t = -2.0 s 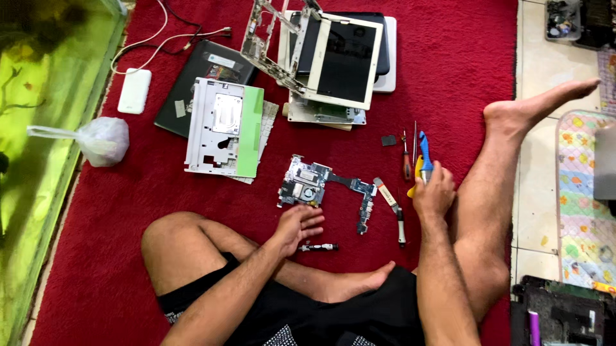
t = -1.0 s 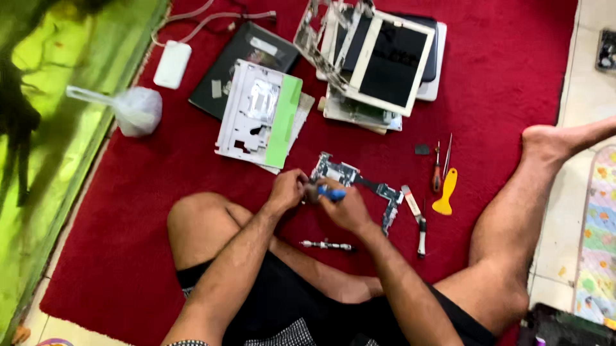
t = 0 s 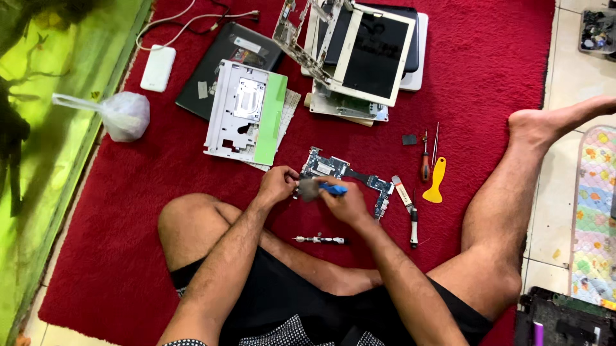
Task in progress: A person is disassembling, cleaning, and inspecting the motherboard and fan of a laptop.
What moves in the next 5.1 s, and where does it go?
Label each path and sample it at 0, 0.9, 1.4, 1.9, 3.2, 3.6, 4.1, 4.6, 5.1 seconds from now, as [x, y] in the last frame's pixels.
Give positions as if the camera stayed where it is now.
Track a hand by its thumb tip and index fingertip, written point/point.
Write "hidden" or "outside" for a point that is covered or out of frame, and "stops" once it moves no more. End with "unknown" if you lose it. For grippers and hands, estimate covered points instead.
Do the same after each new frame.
blue laptop motherboard: [329, 170] [329, 170] [329, 170] [336, 168] [313, 189] stops
blue-handled paintbrush: [321, 188] [398, 210] [417, 184] [440, 181] [381, 174] [317, 174] [327, 175] [323, 204] [310, 196]
left hand: [295, 183]/[297, 177] [298, 183]/[294, 179] [305, 176]/[303, 172] [305, 169]/[312, 166] [291, 177]/[289, 164] stops
right hand: [321, 194]/[317, 182] [398, 204]/[392, 198] [422, 181]/[425, 172] [450, 179]/[454, 172] [377, 177]/[377, 170] [312, 174]/[308, 163] [319, 177]/[316, 168] [316, 207]/[311, 200] [303, 200]/[298, 194]

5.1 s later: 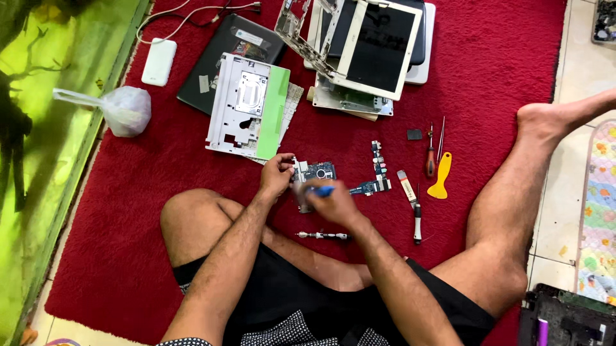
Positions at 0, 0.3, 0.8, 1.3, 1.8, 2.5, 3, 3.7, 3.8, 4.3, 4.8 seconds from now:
blue laptop motherboard: [318, 179] [318, 179] [318, 179] [318, 176] [336, 168] [333, 177] stops
blue-handled paintbrush: [314, 192] [360, 185] [398, 182] [452, 184] stops
silver and black precision screwdriver: [322, 235] [322, 235] [322, 235] [322, 235] [322, 235] [322, 235] [325, 235] [341, 186] [341, 186] [339, 183] [336, 182]
left hand: [293, 170]/[294, 156] [295, 170]/[295, 156] [294, 167]/[291, 157] [284, 154]/[284, 142] [310, 173]/[310, 164] [306, 188]/[306, 173] [307, 189]/[307, 175] [318, 189]/[322, 182] [319, 191]/[324, 183] stops
right hand: [307, 196]/[302, 191] [362, 185]/[360, 179] [400, 179]/[416, 168] [415, 172]/[411, 168] [411, 182]/[409, 167] [397, 191]/[407, 165] [333, 243]/[333, 227] [347, 188]/[346, 186] [347, 187]/[346, 186] [342, 186]/[342, 183] [340, 184]/[340, 183]

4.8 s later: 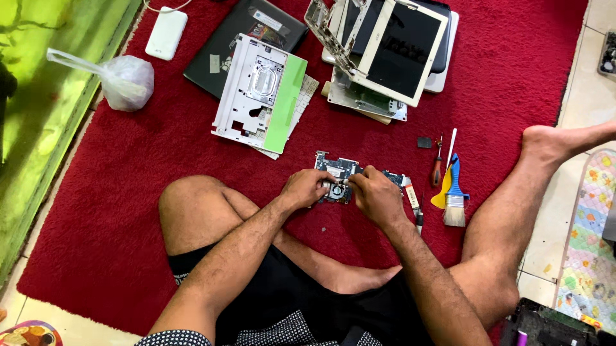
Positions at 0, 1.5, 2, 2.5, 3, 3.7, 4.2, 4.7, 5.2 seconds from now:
silver and black precision screwdriver: [346, 182] [332, 177] [340, 178] [346, 177] [345, 195] [332, 190] [328, 190] stops
left hand: [326, 191]/[333, 182] [325, 190]/[329, 178] [325, 188]/[329, 177] [327, 187]/[333, 179] [304, 147]/[299, 156] [291, 159]/[292, 157] [286, 153]/[290, 151] [313, 181]/[316, 177] [316, 197]/[320, 194]
right hand: [351, 185]/[351, 183] [347, 184]/[335, 174] [342, 188]/[346, 172] [349, 186]/[348, 178] [340, 198]/[343, 193] [335, 198]/[332, 200] [332, 196]/[334, 190] stops

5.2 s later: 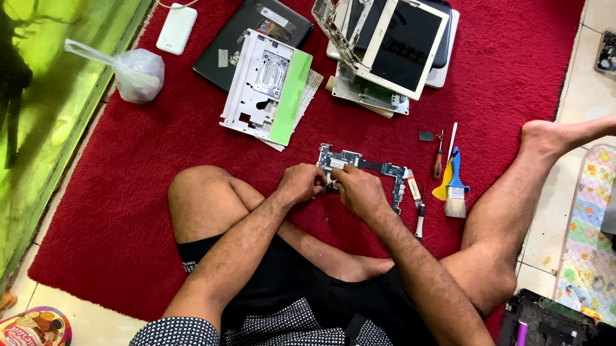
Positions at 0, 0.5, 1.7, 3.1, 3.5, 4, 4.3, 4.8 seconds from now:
silver and black precision screwdriver: [331, 180] [344, 174] [334, 172] hidden [325, 163] [325, 164] [326, 164] [363, 199]
left hand: [320, 188]/[324, 185] [308, 155]/[307, 157] [287, 141]/[285, 147] [287, 143]/[291, 140] [316, 169]/[320, 164] [320, 177]/[323, 171] [320, 176]/[323, 171] [289, 133]/[285, 142]
right hand: [340, 186]/[334, 177] [340, 173]/[341, 171] [336, 174]/[338, 173] [317, 174]/[314, 164] [331, 169]/[331, 153] [331, 170]/[328, 156] [331, 170]/[328, 158] [367, 204]/[364, 195]

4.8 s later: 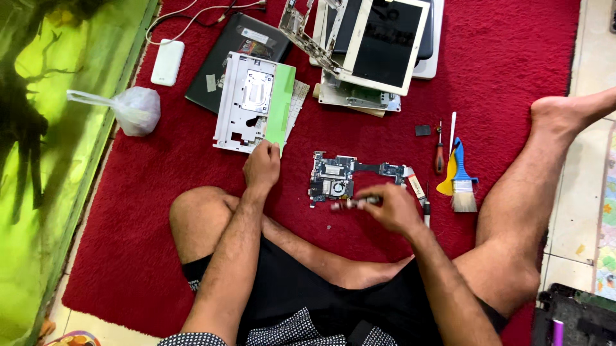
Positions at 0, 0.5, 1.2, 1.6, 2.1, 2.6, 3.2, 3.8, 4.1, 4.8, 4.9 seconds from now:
blue laptop motherboard: [336, 174] [336, 174] [340, 179] [330, 167] [343, 200] [343, 199] [346, 202] stops
silver and black precision screwdriver: [356, 203] [353, 220] [346, 220] stops
small laptop cooling fan: [337, 188] [337, 188] [337, 191] [345, 168] [351, 186] [353, 185] [362, 189] hidden hidden hidden hidden
left hand: [278, 146]/[276, 154] [289, 167]/[288, 159] [357, 173]/[355, 161] [328, 144]/[325, 141] [333, 197]/[336, 176] [336, 187]/[339, 172] [341, 188]/[343, 173] stops
right hand: [360, 208]/[357, 199] [364, 219]/[362, 204] [363, 205]/[361, 196] [369, 195]/[374, 175] [355, 201]/[365, 177] [351, 197]/[364, 179] [367, 190]/[358, 177] [352, 188]/[353, 188] stops

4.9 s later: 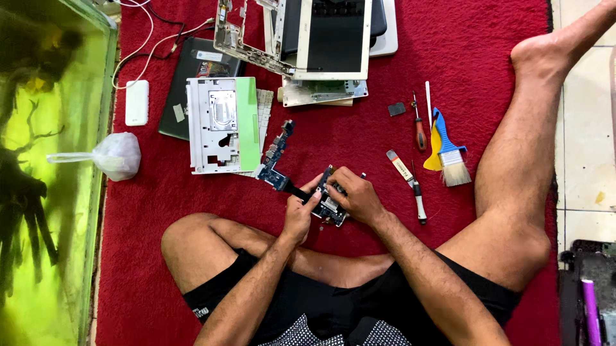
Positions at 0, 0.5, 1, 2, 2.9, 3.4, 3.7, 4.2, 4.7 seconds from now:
blue laptop motherboard: [330, 203] [330, 203] [331, 206] [224, 164] [331, 175] [341, 191] [347, 190] [352, 188] [354, 160]
silver and black precision screwdriver: [339, 216] [339, 216] [339, 216] [339, 216] [363, 227] [380, 180] [397, 174] [401, 170] [386, 196]
small laptop cooling fan: hidden hidden [341, 192] [284, 154] [273, 150] stops
left hand: [322, 191]/[322, 172] [322, 190]/[323, 173] [324, 193]/[324, 175] [186, 171]/[193, 153] [306, 178]/[309, 165] [313, 187]/[317, 178] [317, 182]/[318, 173] [294, 172]/[290, 163] [240, 173]/[283, 160]
right hand: [326, 186]/[328, 184] [326, 187]/[329, 185] [325, 189]/[329, 188] [295, 146]/[299, 133] [372, 236]/[371, 224] [364, 185]/[366, 190] [373, 184]/[382, 181] [380, 180]/[388, 179] [377, 190]/[366, 184]

